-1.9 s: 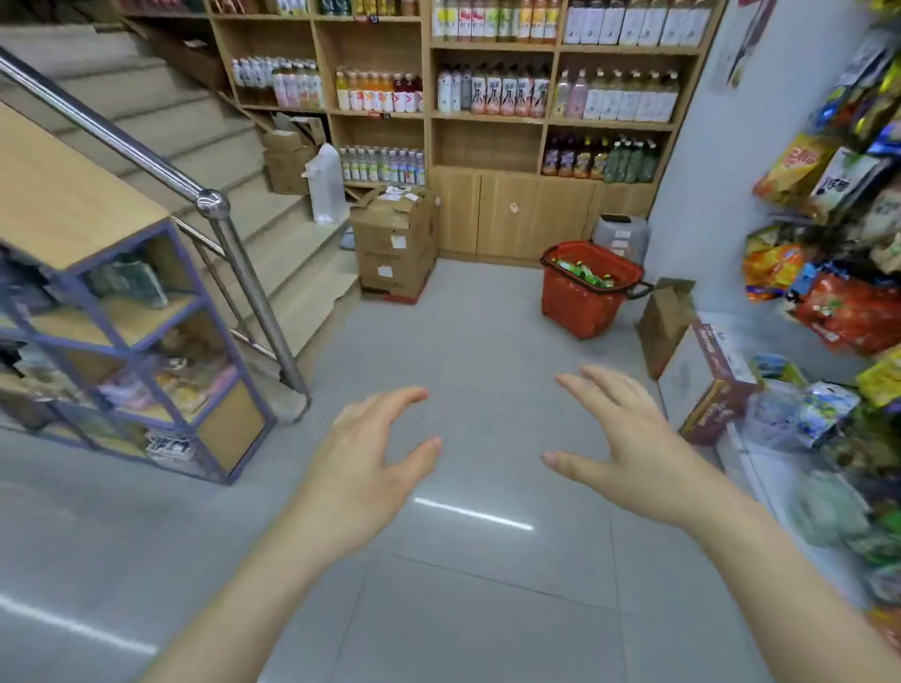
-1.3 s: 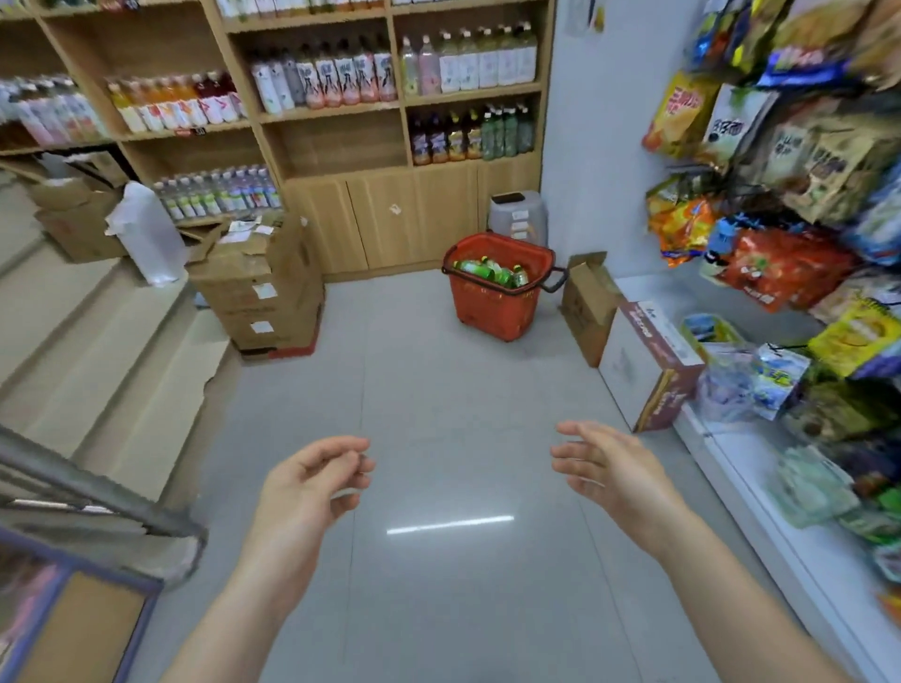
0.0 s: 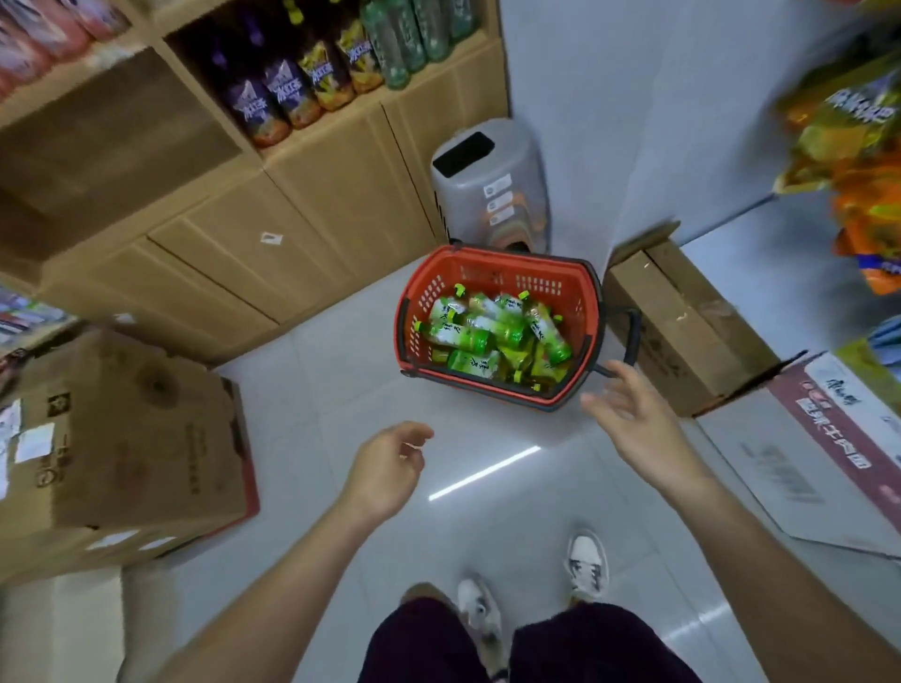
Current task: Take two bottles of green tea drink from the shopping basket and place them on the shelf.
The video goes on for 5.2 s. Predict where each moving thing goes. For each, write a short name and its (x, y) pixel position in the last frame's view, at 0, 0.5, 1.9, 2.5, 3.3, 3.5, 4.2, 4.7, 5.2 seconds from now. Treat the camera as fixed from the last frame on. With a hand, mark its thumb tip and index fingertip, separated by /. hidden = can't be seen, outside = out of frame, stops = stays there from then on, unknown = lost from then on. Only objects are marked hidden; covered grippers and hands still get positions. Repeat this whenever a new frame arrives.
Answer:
small green tea bottle: (458, 337) (458, 337) (484, 313) (489, 344) (317, 192) (179, 147) (81, 136) (144, 149) (162, 159)
small green tea bottle: hidden hidden (436, 310) (458, 321) (234, 143) (84, 112) (5, 145) (99, 162) (133, 170)
left hand: (410, 455)/(433, 435) (380, 319)/(394, 319) (458, 288)/(464, 287) (470, 346)/(473, 324) (226, 165)/(238, 130) (80, 127)/(69, 114) (38, 158)/outside (118, 165)/(87, 139) (165, 193)/(137, 174)
right hand: (581, 391)/(595, 358) (474, 326)/(481, 322) (453, 309)/(491, 310) (492, 318)/(510, 326) (303, 144)/(340, 175) (142, 95)/(219, 127) (79, 152)/(91, 111) (139, 161)/(149, 130) (170, 179)/(166, 136)

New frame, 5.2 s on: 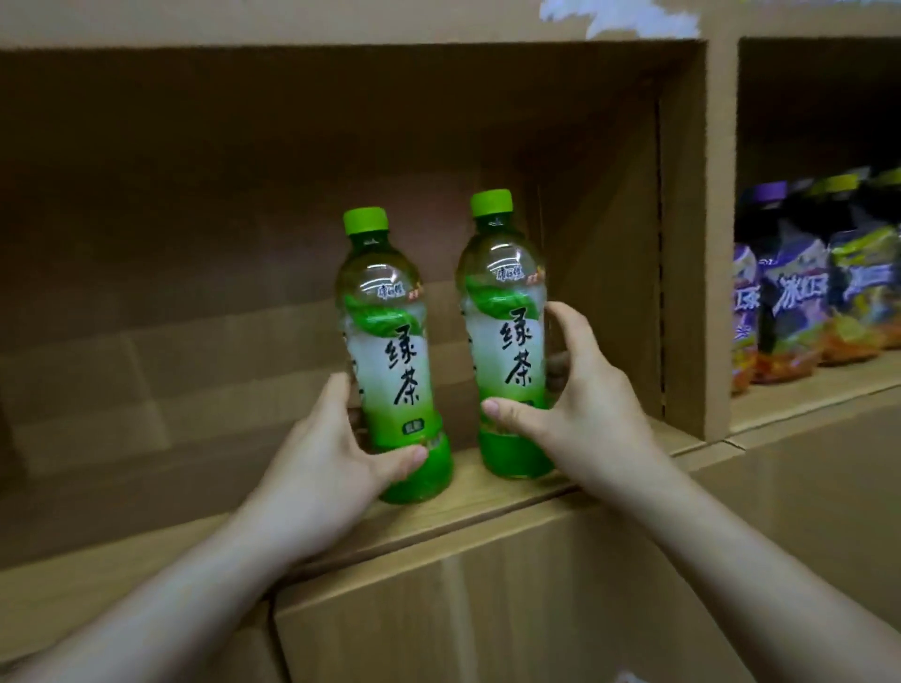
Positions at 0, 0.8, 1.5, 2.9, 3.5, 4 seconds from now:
small green tea bottle: (507, 341) (511, 311) (498, 302) (512, 298) hidden hidden
small green tea bottle: (393, 358) (440, 320) (451, 309) (458, 290) hidden hidden
left hand: (431, 450)/(383, 380) (459, 380)/(420, 341) (467, 344)/(444, 302) (501, 316)/(514, 280) unknown
right hand: (479, 407)/(539, 295) (501, 343)/(532, 312) (485, 320)/(485, 285) (578, 384)/(565, 329) unknown

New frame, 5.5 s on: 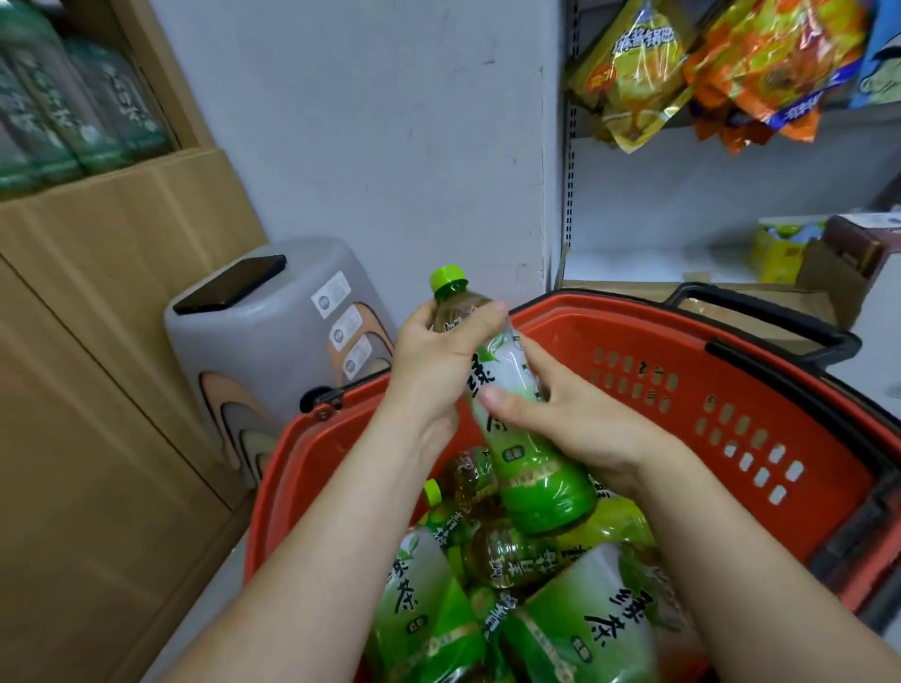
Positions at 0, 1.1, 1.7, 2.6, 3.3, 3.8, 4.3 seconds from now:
small green tea bottle: (510, 406) (563, 389) (522, 448) hidden hidden hidden hidden
small green tea bottle: hidden (483, 441) (460, 476) hidden hidden hidden hidden
left hand: (508, 309)/(485, 302) (478, 447)/(456, 411) (488, 464)/(429, 388) unknown
right hand: (471, 398)/(480, 323) (553, 316)/(534, 375) (496, 370)/(476, 429) unknown

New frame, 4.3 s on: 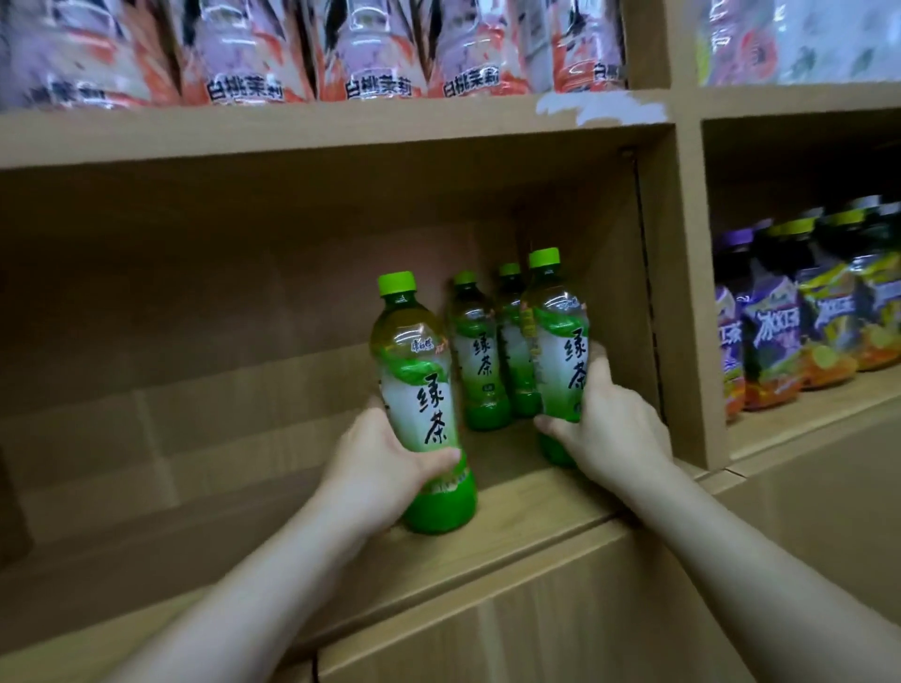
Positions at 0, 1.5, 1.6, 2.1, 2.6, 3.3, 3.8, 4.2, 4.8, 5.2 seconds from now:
small green tea bottle: (562, 358) (540, 346) (540, 345) (534, 278) stops
small green tea bottle: (422, 406) (495, 358) (495, 357) (488, 331) stops
left hand: (467, 454)/(419, 417) (511, 393)/(466, 334) (502, 386)/(482, 329) (574, 333)/(587, 331) unknown
right hand: (535, 412)/(591, 342) (554, 385)/(553, 323) (561, 386)/(555, 329) (683, 369)/(652, 362) unknown

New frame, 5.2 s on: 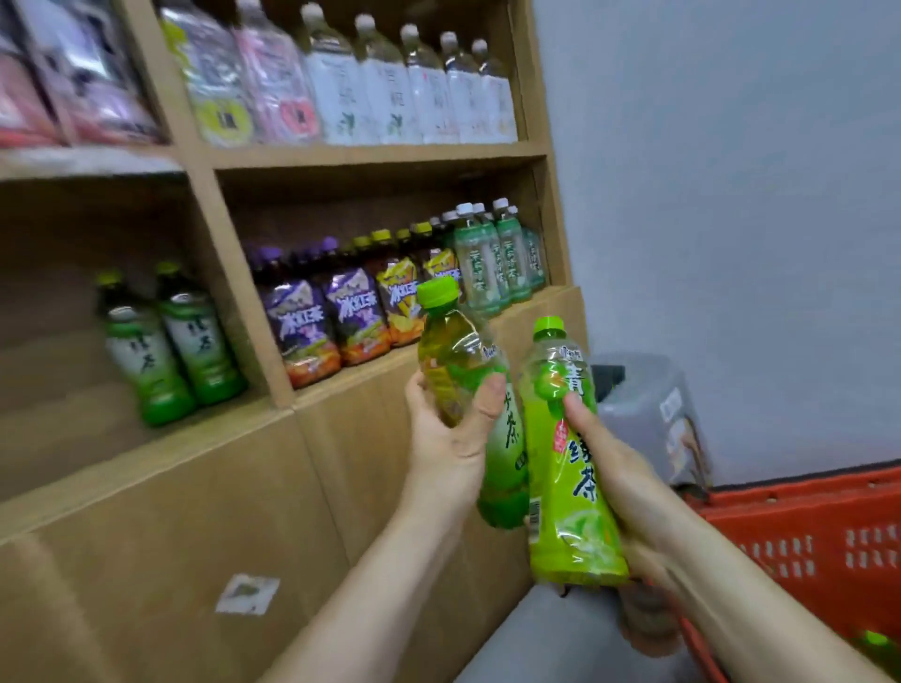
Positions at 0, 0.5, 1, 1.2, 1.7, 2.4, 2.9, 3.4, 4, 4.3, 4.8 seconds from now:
small green tea bottle: (476, 404) (38, 372) (59, 389) (72, 385) (144, 358) (116, 359) (124, 358) (94, 301) stops
green plum tea bottle with yellow-green label: (566, 453) (147, 427) (120, 369) (129, 368) (196, 344) (188, 342) (193, 340) (201, 338) stops
left hand: (515, 384)/(467, 364) (94, 375)/(73, 346) (108, 443)/(79, 394) (110, 458)/(102, 402) (177, 408)/(144, 379) (156, 404)/(79, 320) (161, 404)/(87, 326) (108, 359)/(113, 338) (679, 580)/(716, 603) (805, 656)/(814, 656) (764, 620)/(762, 623)
right hand: (560, 398)/(517, 424) (132, 404)/(152, 410) (120, 363)/(141, 328) (112, 434)/(147, 352) (189, 387)/(226, 326) (192, 380)/(183, 313) (208, 392)/(192, 316) (217, 372)/(219, 374) (823, 553)/(835, 576) outside/(894, 681) outside/(832, 676)

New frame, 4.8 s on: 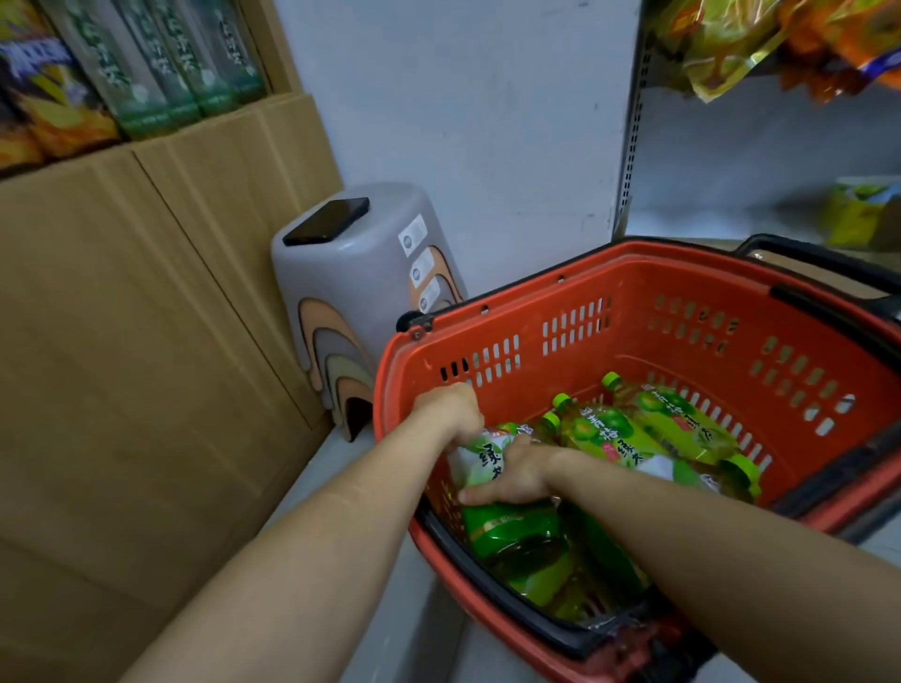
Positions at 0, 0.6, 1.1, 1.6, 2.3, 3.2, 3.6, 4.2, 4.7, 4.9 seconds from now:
large green tea bottle: (503, 500) (512, 499) (506, 359) (622, 317) (615, 275) hidden hidden hidden hidden hidden
large green tea bottle: (655, 507) (655, 507) (655, 507) (655, 507) (477, 346) hidden hidden hidden hidden hidden
left hand: (463, 418)/(465, 421) (470, 426)/(477, 426) (521, 340)/(482, 317) (618, 449)/(602, 457) (495, 345)/(452, 338) unknown
right hand: (457, 493)/(516, 440) (460, 485)/(535, 434) (483, 383)/(516, 289) (648, 255)/(644, 269) (657, 231)/(621, 239) unknown

